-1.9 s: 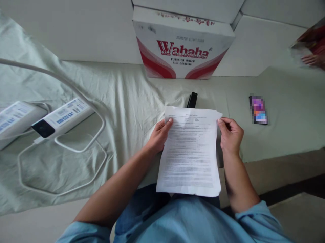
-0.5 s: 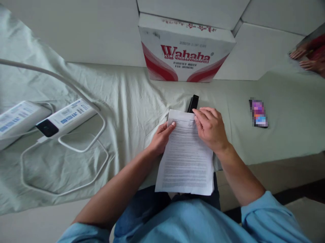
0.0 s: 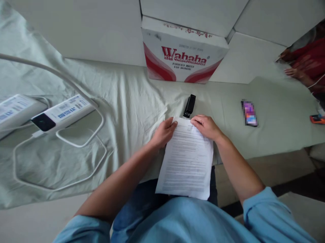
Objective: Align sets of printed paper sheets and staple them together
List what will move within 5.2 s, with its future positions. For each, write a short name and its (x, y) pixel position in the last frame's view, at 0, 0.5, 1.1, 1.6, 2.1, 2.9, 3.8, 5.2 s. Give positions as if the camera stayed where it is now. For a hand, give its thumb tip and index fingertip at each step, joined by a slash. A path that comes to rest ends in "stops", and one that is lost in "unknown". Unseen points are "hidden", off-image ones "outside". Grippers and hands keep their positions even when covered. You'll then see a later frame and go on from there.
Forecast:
stack of printed paper sheets: (187, 157) (184, 152) (190, 150) (190, 148) (189, 147) (189, 148) (195, 129) (198, 126)
black stapler: (190, 105) (190, 105) (190, 105) (190, 105) (190, 105) (190, 103) (188, 94) (188, 94)
left hand: (180, 121)/(173, 129) (177, 112)/(176, 115) (183, 112)/(185, 111) (184, 110)/(185, 111) (182, 111)/(182, 114) (184, 111)/(183, 113) (178, 98)/(177, 101) (179, 95)/(185, 104)
right hand: (190, 121)/(190, 126) (193, 118)/(193, 123) (197, 116)/(198, 121) (197, 114)/(197, 118) (198, 113)/(195, 114) (200, 116)/(188, 112) (207, 114)/(207, 112) (215, 106)/(216, 106)

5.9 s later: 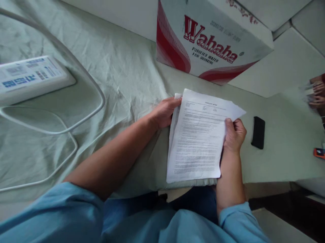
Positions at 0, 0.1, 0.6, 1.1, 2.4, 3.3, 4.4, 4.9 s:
stack of printed paper sheets: (200, 138) (200, 137) (198, 139) (197, 140) (197, 141) (198, 143) (199, 153) (199, 165)
left hand: (188, 95)/(191, 104) (187, 95)/(189, 103) (192, 104)/(193, 108) (193, 107)/(190, 109) (194, 112)/(191, 111) (195, 109)/(190, 113) (190, 113)/(193, 112) (188, 124)/(191, 124)
right hand: (227, 119)/(227, 120) (231, 119)/(231, 121) (229, 120)/(230, 124) (226, 120)/(227, 123) (230, 120)/(232, 122) (228, 120)/(226, 128) (223, 129)/(222, 134) (218, 140)/(220, 148)

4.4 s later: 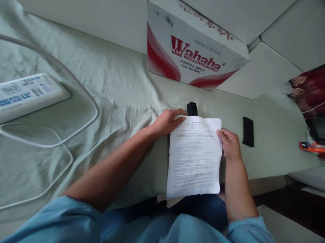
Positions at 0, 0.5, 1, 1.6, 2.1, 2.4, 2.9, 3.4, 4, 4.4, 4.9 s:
stack of printed paper sheets: (194, 155) (195, 167) (195, 165) (195, 164) (192, 162) (192, 161) (191, 162) (189, 162) (187, 159) (190, 164) (193, 150)
black stapler: (192, 109) (192, 109) (192, 109) (192, 109) (192, 109) (192, 109) (192, 109) (192, 109) (195, 112) (195, 113) (199, 107)
left hand: (183, 118)/(187, 116) (182, 128)/(185, 128) (183, 131)/(185, 130) (183, 128)/(183, 132) (182, 124)/(182, 126) (181, 124)/(182, 126) (179, 122)/(182, 122) (180, 120)/(183, 118) (174, 121)/(192, 121) (182, 120)/(193, 113) (190, 122)/(182, 125)
right hand: (215, 130)/(215, 135) (211, 141)/(214, 149) (213, 137)/(214, 144) (212, 130)/(213, 137) (215, 129)/(212, 134) (211, 127)/(210, 132) (210, 127)/(210, 132) (209, 130)/(211, 135) (210, 127)/(210, 133) (210, 134)/(209, 137) (219, 128)/(218, 127)

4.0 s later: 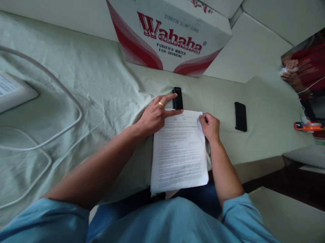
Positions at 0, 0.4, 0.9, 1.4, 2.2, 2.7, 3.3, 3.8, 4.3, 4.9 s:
stack of printed paper sheets: (180, 151) (182, 155) (183, 140) (184, 131) (181, 134) (181, 133) (181, 133) (180, 133) (179, 133) (178, 139)
black stapler: (178, 99) (175, 99) (171, 89) stops
left hand: (162, 113)/(180, 111) (168, 111)/(178, 102) (174, 111)/(168, 115) (159, 90)/(168, 100) (164, 97)/(168, 102) (162, 95)/(169, 102) (161, 96)/(169, 104) (163, 97)/(172, 107) (164, 98)/(171, 107) (171, 102)/(172, 114)
right hand: (200, 116)/(201, 121) (199, 123)/(200, 126) (208, 115)/(208, 115) (213, 116)/(214, 118) (209, 116)/(210, 120) (209, 116)/(210, 118) (210, 114)/(212, 116) (208, 114)/(210, 117) (208, 112)/(210, 113) (210, 113)/(212, 110)

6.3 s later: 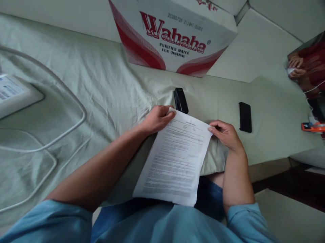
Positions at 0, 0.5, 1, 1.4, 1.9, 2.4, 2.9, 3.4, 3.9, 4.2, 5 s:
stack of printed paper sheets: (175, 156) (185, 156) (182, 149) (183, 150) (184, 161) (182, 135) (180, 123) (192, 124) (191, 129) (190, 130) (190, 126)
left hand: (177, 111)/(172, 120) (173, 115)/(173, 118) (164, 108)/(174, 102) (170, 113)/(188, 111) (171, 108)/(178, 95) (168, 96)/(171, 112) (166, 94)/(169, 95) (162, 94)/(173, 103) (165, 94)/(179, 102) (168, 99)/(180, 103) (168, 101)/(172, 101)
right hand: (207, 128)/(207, 128) (205, 122)/(206, 121) (205, 114)/(204, 114) (205, 113)/(205, 113) (207, 128)/(207, 127) (217, 115)/(218, 115) (204, 121)/(206, 116) (222, 115)/(221, 113) (215, 117)/(213, 114) (214, 117)/(212, 114) (219, 115)/(222, 120)

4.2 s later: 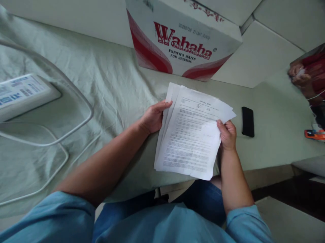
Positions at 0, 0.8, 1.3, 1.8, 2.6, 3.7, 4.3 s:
left hand: (174, 102)/(185, 106) (174, 103)/(178, 103) (172, 98)/(180, 102) (177, 108)/(179, 107) (177, 104)/(179, 108) (170, 95)/(176, 100) (171, 97)/(181, 104)
right hand: (217, 120)/(215, 118) (222, 119)/(224, 123) (223, 119)/(224, 125) (221, 120)/(221, 125) (219, 121)/(220, 125) (218, 122)/(219, 126) (223, 121)/(224, 124)

